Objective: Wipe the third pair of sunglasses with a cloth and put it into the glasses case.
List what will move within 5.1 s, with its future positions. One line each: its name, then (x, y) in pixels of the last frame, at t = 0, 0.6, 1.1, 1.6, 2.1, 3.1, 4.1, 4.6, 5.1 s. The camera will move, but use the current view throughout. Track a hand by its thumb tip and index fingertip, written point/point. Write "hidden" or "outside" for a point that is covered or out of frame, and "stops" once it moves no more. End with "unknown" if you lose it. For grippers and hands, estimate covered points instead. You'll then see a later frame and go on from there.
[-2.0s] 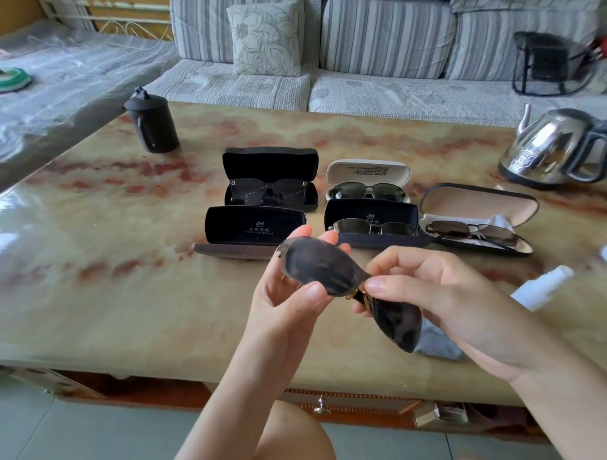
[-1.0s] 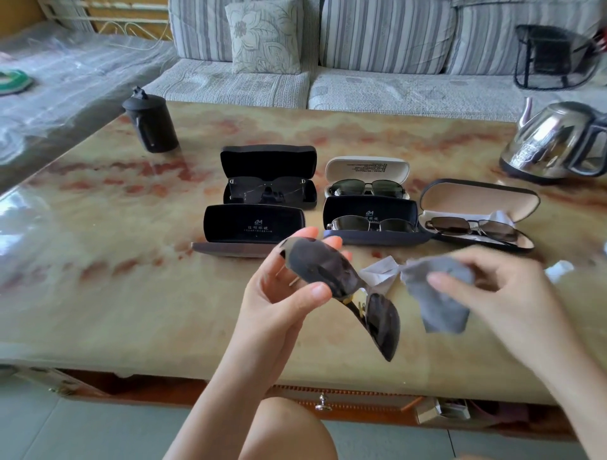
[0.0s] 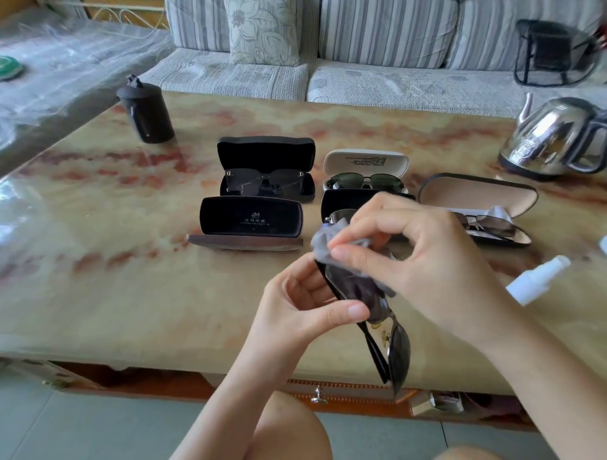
metal-framed dark sunglasses: (379, 315) (383, 313) (386, 314) (388, 311) (368, 284) (387, 311) (364, 292) (380, 309) (374, 318)
gray cleaning cloth: (334, 243) (338, 248) (347, 259) (365, 249) (429, 247) (353, 248) (418, 284) stops
white cleaning cloth: (382, 266) (382, 266) (382, 266) (382, 266) (382, 266) hidden (370, 264) (322, 237) (326, 268)
left hand: (368, 300)/(359, 255) (371, 302)/(361, 258) (370, 301)/(354, 253) (376, 305)/(358, 257) (331, 278)/(333, 222) (371, 295)/(359, 248) (344, 290)/(337, 235) (366, 306)/(350, 261) (362, 302)/(347, 253)
right hand: (329, 259)/(327, 256) (333, 264)/(333, 261) (343, 282)/(337, 269) (348, 252)/(344, 251) (444, 215)/(414, 207) (327, 257)/(327, 256) (375, 271)/(374, 276) (326, 251)/(322, 250) (328, 291)/(341, 292)

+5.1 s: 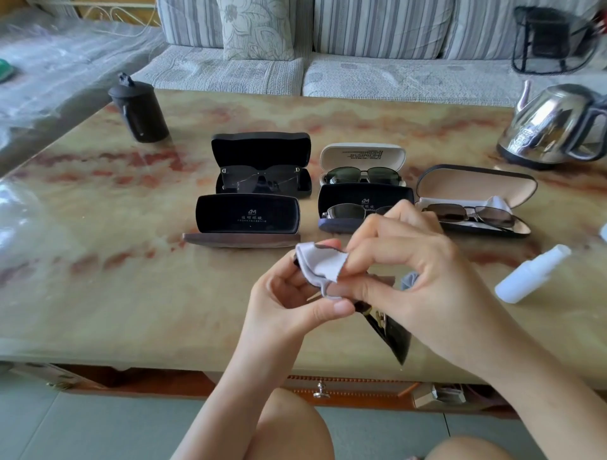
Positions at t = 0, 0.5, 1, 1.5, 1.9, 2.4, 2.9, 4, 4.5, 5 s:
metal-framed dark sunglasses: (372, 313) (382, 307) (386, 308) (376, 298) (373, 311) (363, 278) (352, 252) (340, 252) (326, 247) (290, 229)
white cleaning cloth: (321, 264) (317, 233) (334, 235) (344, 246) (334, 270) (395, 263) (392, 290) stops
left hand: (359, 297)/(343, 247) (375, 305)/(356, 259) (377, 312)/(357, 264) (365, 300)/(351, 254) (370, 309)/(353, 255) (349, 295)/(333, 234) (322, 281)/(305, 221) (312, 286)/(300, 241) (299, 283)/(277, 230) (259, 260)/(240, 217)
right hand: (324, 287)/(337, 287) (312, 247)/(317, 251) (336, 252)/(341, 254) (343, 268)/(354, 268) (342, 289)/(351, 294) (386, 254)/(384, 247) (439, 255)/(395, 258) (439, 234)/(402, 244) (411, 239)/(387, 242) (355, 219)/(339, 224)

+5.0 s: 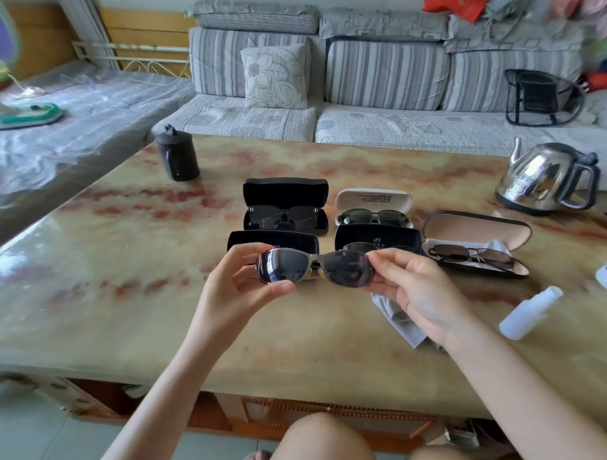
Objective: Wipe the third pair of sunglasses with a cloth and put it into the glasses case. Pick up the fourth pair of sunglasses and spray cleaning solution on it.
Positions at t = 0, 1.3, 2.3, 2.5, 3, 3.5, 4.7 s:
metal-framed dark sunglasses: (316, 264) (266, 256) stops
black plastic-framed sunglasses: (283, 217) (283, 217) (283, 217) (283, 217) (291, 217) (294, 186) (373, 273)
left hand: (292, 289)/(275, 252) (222, 245)/(239, 248) (224, 227)/(235, 228) (252, 213)/(258, 201) (280, 214)/(284, 203) (287, 185)/(294, 176) (367, 321)/(330, 256)
right hand: (372, 257)/(357, 261) (319, 244)/(307, 252) (310, 229)/(298, 232) (322, 206)/(310, 207) (332, 209)/(317, 208) (345, 184)/(339, 169) (442, 275)/(406, 270)

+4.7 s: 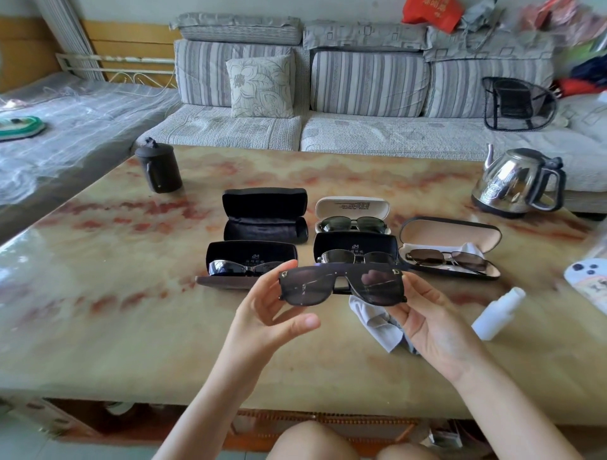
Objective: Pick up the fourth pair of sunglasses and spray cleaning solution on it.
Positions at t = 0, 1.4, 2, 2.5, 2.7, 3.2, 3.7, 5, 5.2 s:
small white spray bottle: (497, 315) (497, 315) (497, 315) (497, 315) (495, 310) (459, 308) (455, 339) (424, 344) (432, 337)
left hand: (331, 329)/(302, 265) (307, 288)/(315, 262) (326, 280)/(341, 302) (327, 273)/(347, 286) (329, 277)/(348, 288) (328, 274)/(351, 285) (332, 274)/(350, 277) (335, 273)/(354, 280) (337, 275)/(357, 282)
right hand: (404, 281)/(375, 277) (408, 267)/(394, 271) (364, 225)/(345, 231) (483, 318)/(517, 299) (479, 312)/(491, 307) (453, 283)/(415, 287) (418, 327)/(404, 272) (397, 350)/(378, 305) (404, 339)/(387, 300)

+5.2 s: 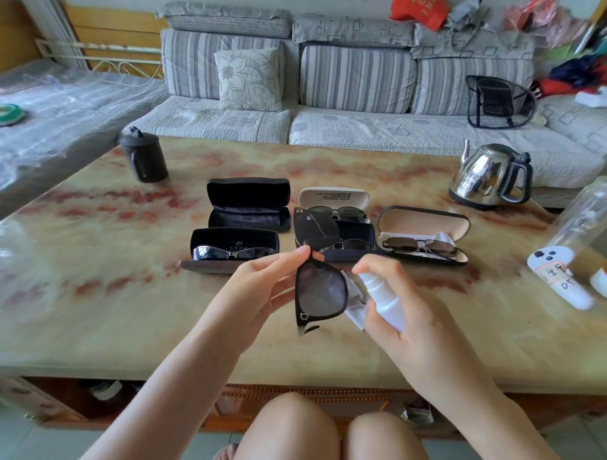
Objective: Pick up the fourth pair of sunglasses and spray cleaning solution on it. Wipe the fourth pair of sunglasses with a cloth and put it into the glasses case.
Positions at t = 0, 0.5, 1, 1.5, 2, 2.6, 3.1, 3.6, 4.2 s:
gray cleaning cloth: (387, 312) (387, 312) (387, 312) (387, 312) (387, 312) (390, 316) (407, 336) (398, 337) (408, 296)
black plastic-framed sunglasses: (317, 258) (324, 267) (327, 267) (327, 266) (321, 265) (315, 260) stops
small white spray bottle: (386, 303) (374, 240) (375, 241) (376, 216) (443, 286) stops
left hand: (308, 253)/(328, 261) (317, 257)/(333, 272) (317, 258)/(337, 270) (320, 256)/(336, 272) (312, 257)/(328, 270) (307, 256)/(326, 264) stops
right hand: (366, 309)/(349, 272) (364, 249)/(345, 221) (362, 252)/(339, 223) (363, 229)/(345, 202) (436, 290)/(444, 247) (383, 335)/(390, 323) (409, 298)/(414, 324) (380, 365)/(395, 352) (414, 269)/(412, 276)

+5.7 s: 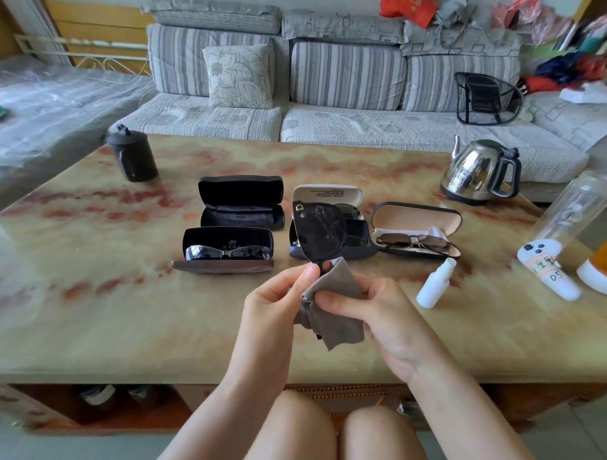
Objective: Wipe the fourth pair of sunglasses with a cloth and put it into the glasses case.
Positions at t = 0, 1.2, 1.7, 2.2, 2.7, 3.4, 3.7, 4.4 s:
gray cleaning cloth: (334, 305) (336, 302) (340, 285) (338, 293) (326, 289) (329, 283) (328, 284) (325, 294)
left hand: (318, 270)/(340, 271) (326, 270)/(330, 251) (317, 284)/(314, 269) (309, 274)/(331, 268) (310, 264)/(328, 267) (308, 252)/(318, 288) (296, 259)/(322, 270) (315, 265)/(336, 291)
right hand: (316, 300)/(308, 289) (313, 306)/(312, 284) (349, 253)/(332, 287) (316, 295)/(315, 282) (320, 265)/(303, 277) (333, 266)/(317, 287) (335, 256)/(312, 279) (319, 275)/(308, 287)

